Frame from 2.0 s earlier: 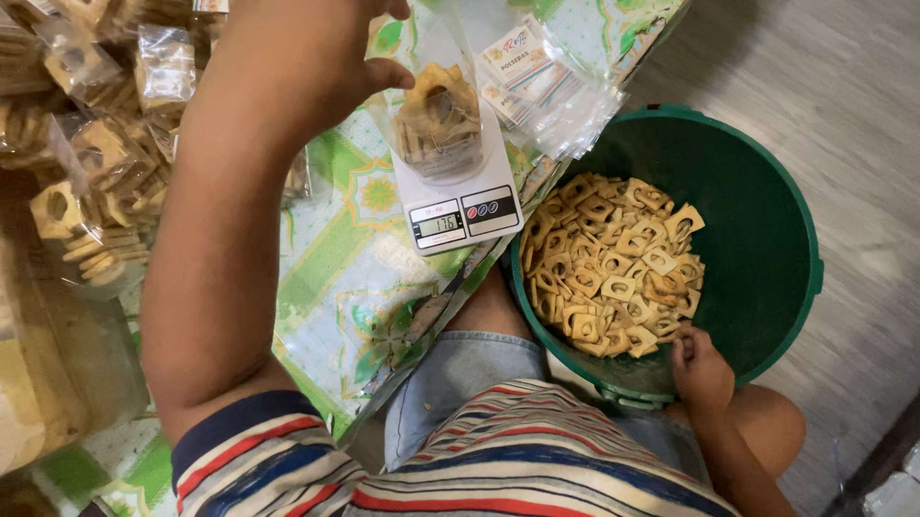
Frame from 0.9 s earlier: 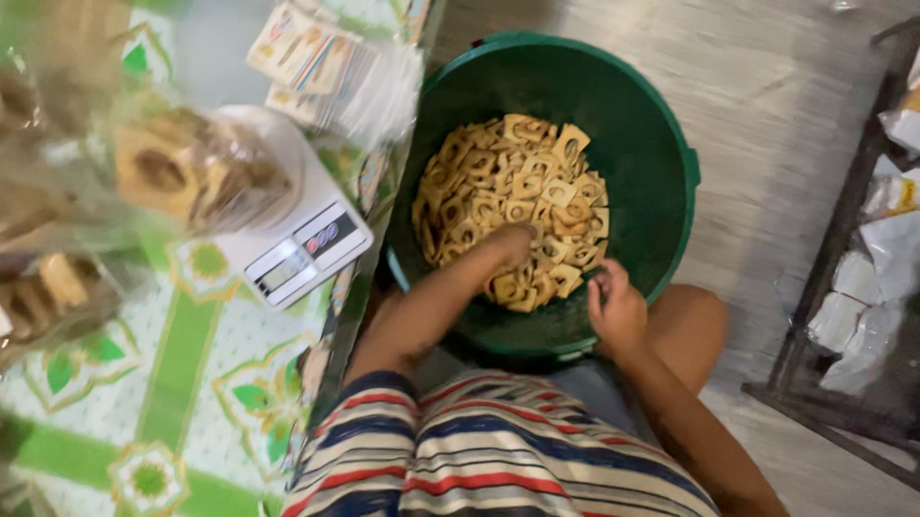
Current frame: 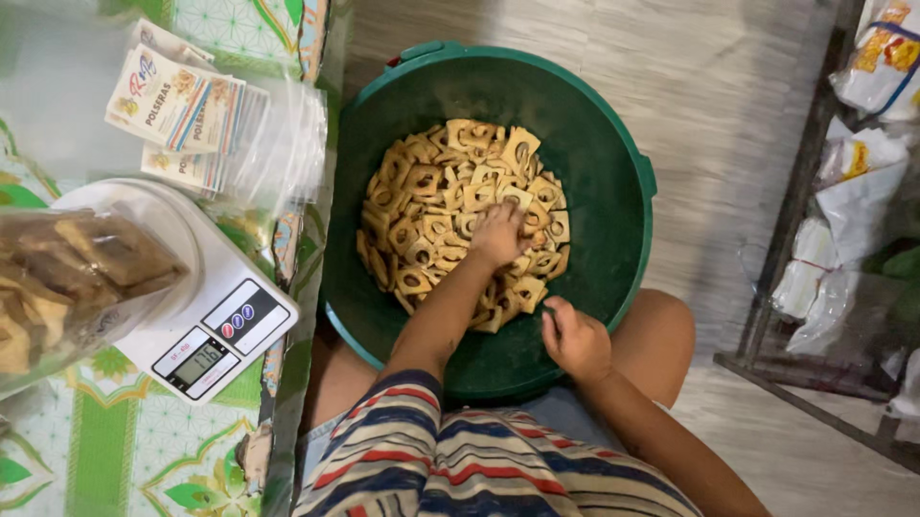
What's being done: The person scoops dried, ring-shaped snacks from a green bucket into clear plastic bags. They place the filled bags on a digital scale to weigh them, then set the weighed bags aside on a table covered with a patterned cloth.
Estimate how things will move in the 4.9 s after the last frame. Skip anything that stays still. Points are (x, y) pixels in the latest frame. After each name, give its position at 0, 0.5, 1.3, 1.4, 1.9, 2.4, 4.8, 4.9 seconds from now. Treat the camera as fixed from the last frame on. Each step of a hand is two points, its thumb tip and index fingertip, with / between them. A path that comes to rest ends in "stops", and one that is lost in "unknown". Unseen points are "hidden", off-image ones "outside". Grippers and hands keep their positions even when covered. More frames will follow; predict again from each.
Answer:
clear bag filled with ring snacks: (75, 284) (75, 284) (75, 284) (75, 284) (75, 284) (75, 284) outside outside
left hand: (518, 233)/(521, 216) (498, 217)/(502, 204) outside outside unknown
right hand: (546, 315)/(551, 303) (547, 314)/(552, 310) (559, 281)/(564, 270) (560, 280)/(566, 269) (560, 284)/(564, 271) (557, 289)/(561, 278) stops

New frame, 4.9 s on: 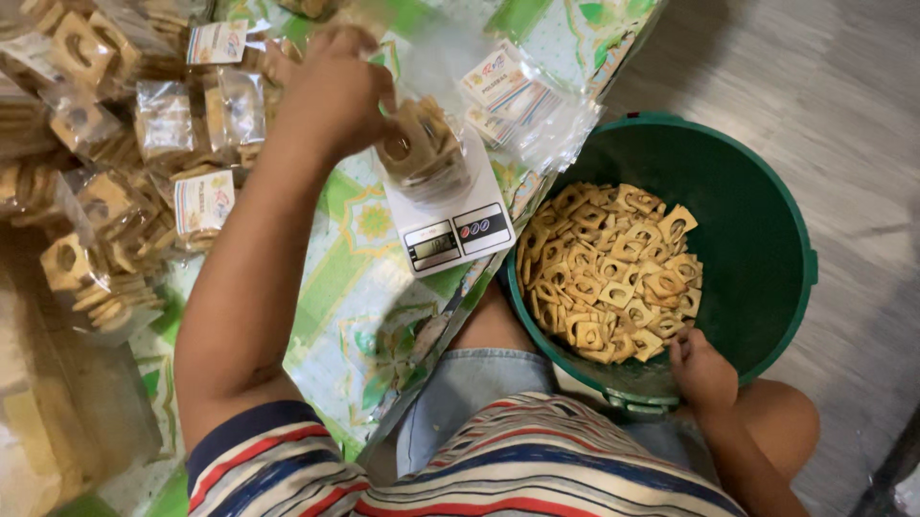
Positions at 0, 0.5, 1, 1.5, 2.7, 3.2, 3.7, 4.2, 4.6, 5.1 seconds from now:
clear bag filled with ring snacks: (420, 144) (352, 23) (354, 2) stops
clear plastic bag with label: hidden hidden hidden (477, 87) (625, 303) (637, 298) (631, 295) (647, 294) (638, 300) (637, 337)
left hand: (374, 74)/(369, 74) outside (480, 87)/(465, 33) (512, 143)/(519, 136) (600, 289)/(602, 271) (639, 315)/(651, 288) (636, 342)/(640, 320) (585, 292)/(615, 288) (610, 309)/(646, 279) (635, 364)/(684, 337)
right hand: (672, 343)/(681, 339) (666, 358)/(676, 352) (656, 361)/(667, 357) (649, 352)/(659, 347) (674, 325)/(682, 301) (640, 330)/(654, 299) (622, 332)/(636, 340) (681, 320)/(691, 330) (616, 308)/(609, 305) (593, 301)/(589, 276)

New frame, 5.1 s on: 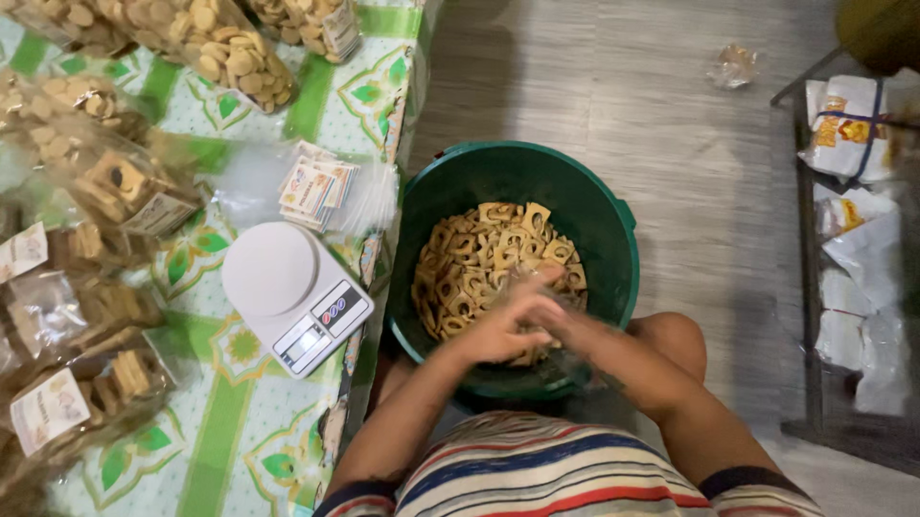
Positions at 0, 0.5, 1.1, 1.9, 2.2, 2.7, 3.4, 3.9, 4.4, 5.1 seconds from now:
clear plastic bag with label: (539, 319) (561, 340) (569, 358) (512, 283) (527, 196) (508, 212) (503, 213) (506, 207) (496, 212) (496, 210)
left hand: (541, 346)/(559, 303) (500, 327)/(502, 275) (506, 363)/(515, 285) (459, 293)/(448, 247) (457, 231)/(452, 217) (456, 238)/(459, 226) (454, 229)/(465, 214) stops
right hand: (497, 306)/(483, 286) (494, 327)/(490, 313) (497, 340)/(494, 342) (627, 300)/(617, 290) (579, 311)/(578, 308) (532, 332)/(523, 317) (536, 300)/(541, 287) (527, 356)/(515, 356) (561, 305)/(556, 302) (553, 323)/(557, 309)

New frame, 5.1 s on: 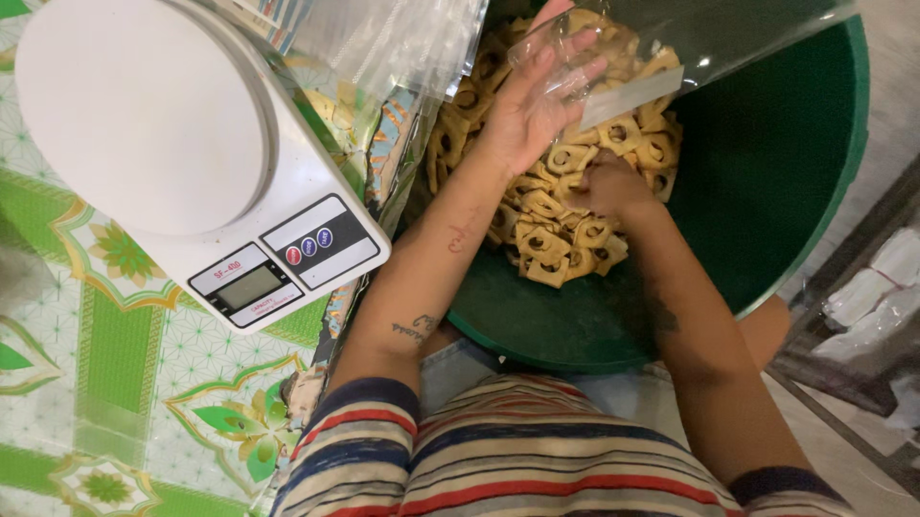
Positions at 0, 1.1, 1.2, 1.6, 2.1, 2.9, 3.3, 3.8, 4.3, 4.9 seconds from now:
clear plastic bag with label: (640, 50) (632, 34) (627, 34) (618, 23) (601, 5) (571, 122) (514, 171) (521, 177) (608, 41) (544, 49)
stack of square ring snacks: hidden hidden hidden hidden hidden hidden hidden hidden (660, 153) (624, 178)
left hand: (540, 58)/(563, 7) (513, 54)/outside (510, 52)/outside (497, 56)/outside (485, 59)/(518, 2) (480, 163)/(495, 126) (498, 196)/(459, 130) (518, 203)/(469, 139) (480, 99)/(479, 57) (416, 135)/(447, 84)
right hand: (574, 198)/(586, 179) (529, 186)/(535, 158) (535, 181)/(539, 154) (487, 131)/(505, 100) (484, 153)/(478, 130) (581, 221)/(570, 192) (584, 231)/(584, 208) (587, 214)/(595, 177) (657, 140)/(666, 131) (628, 164)/(639, 144)

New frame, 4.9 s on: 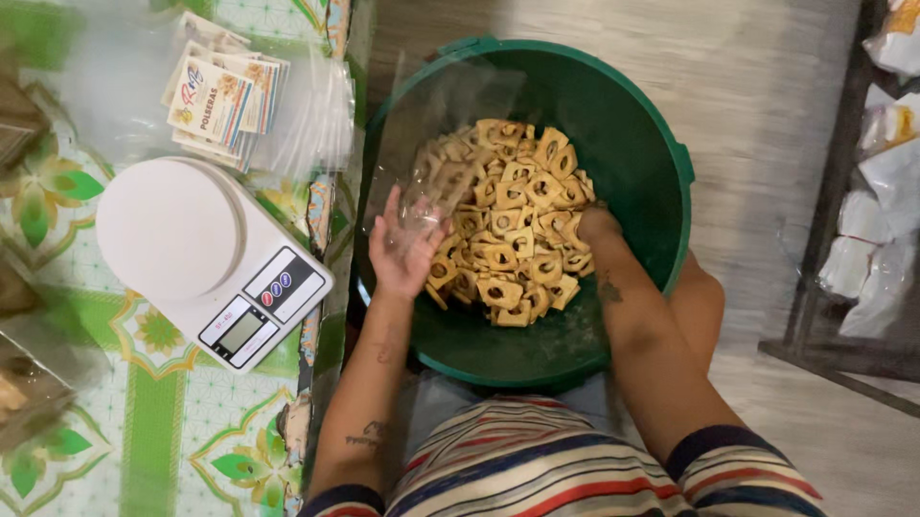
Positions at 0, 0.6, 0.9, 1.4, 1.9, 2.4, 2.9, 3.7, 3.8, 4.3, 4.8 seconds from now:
clear plastic bag with label: (448, 151) (437, 135) (447, 137) (452, 137) (445, 132) (447, 140) (446, 142) (431, 151) (430, 149) (448, 142) (489, 223)
stack of square ring snacks: (579, 230) (530, 248) (530, 245) (571, 191) (576, 196) (564, 215) (529, 214) (539, 245) (540, 252) (507, 230) (621, 175)
left hand: (378, 220)/(398, 189) (376, 207)/(394, 182) (380, 206)/(399, 180) (381, 205)/(407, 173) (379, 206)/(400, 175) (381, 210)/(404, 178) (379, 209)/(400, 181) (373, 210)/(394, 181) (372, 211)/(395, 180) (382, 218)/(397, 179) (406, 281)/(390, 217)
right hand: (576, 218)/(581, 202) (531, 234)/(528, 223) (541, 239)/(534, 225) (574, 176)/(566, 160) (584, 185)/(585, 173) (574, 207)/(569, 184) (543, 220)/(534, 203) (550, 239)/(542, 220) (546, 236)/(539, 222) (526, 227)/(495, 205) (622, 183)/(608, 180)

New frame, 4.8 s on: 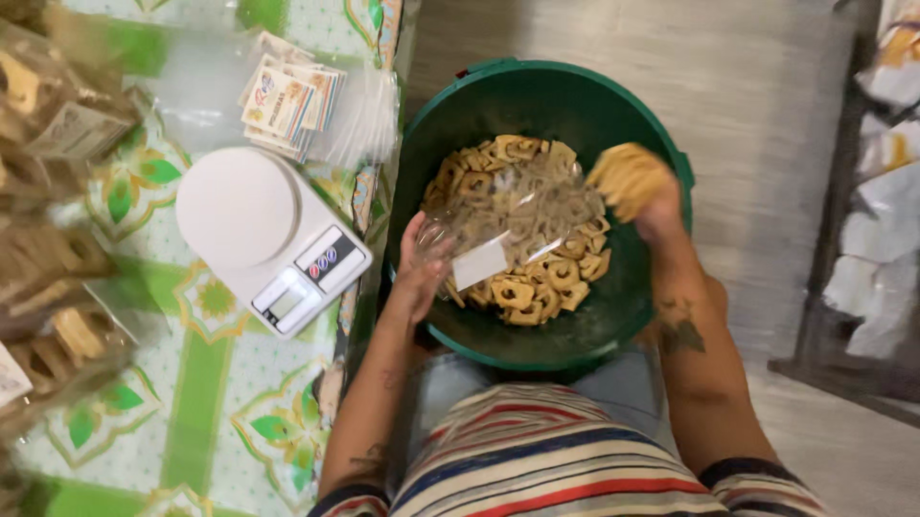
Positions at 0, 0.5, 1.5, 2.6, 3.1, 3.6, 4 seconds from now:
clear plastic bag with label: (510, 218) (517, 299) (554, 330) (580, 351) (582, 349) (583, 338) (580, 331)
stack of square ring snacks: (627, 180) (602, 329) (559, 331) (534, 334) (535, 333) (527, 328) (524, 319)
left hand: (436, 264)/(421, 214) (426, 288)/(445, 242) (462, 292)/(497, 260) (516, 331)/(527, 270) (512, 324)/(518, 263) (508, 323)/(511, 262) (489, 309)/(505, 259)
right hand: (627, 187)/(615, 183) (606, 325)/(577, 284) (563, 321)/(538, 295) (551, 352)/(523, 330) (557, 359)/(533, 317) (558, 346)/(518, 311) (556, 361)/(558, 306)

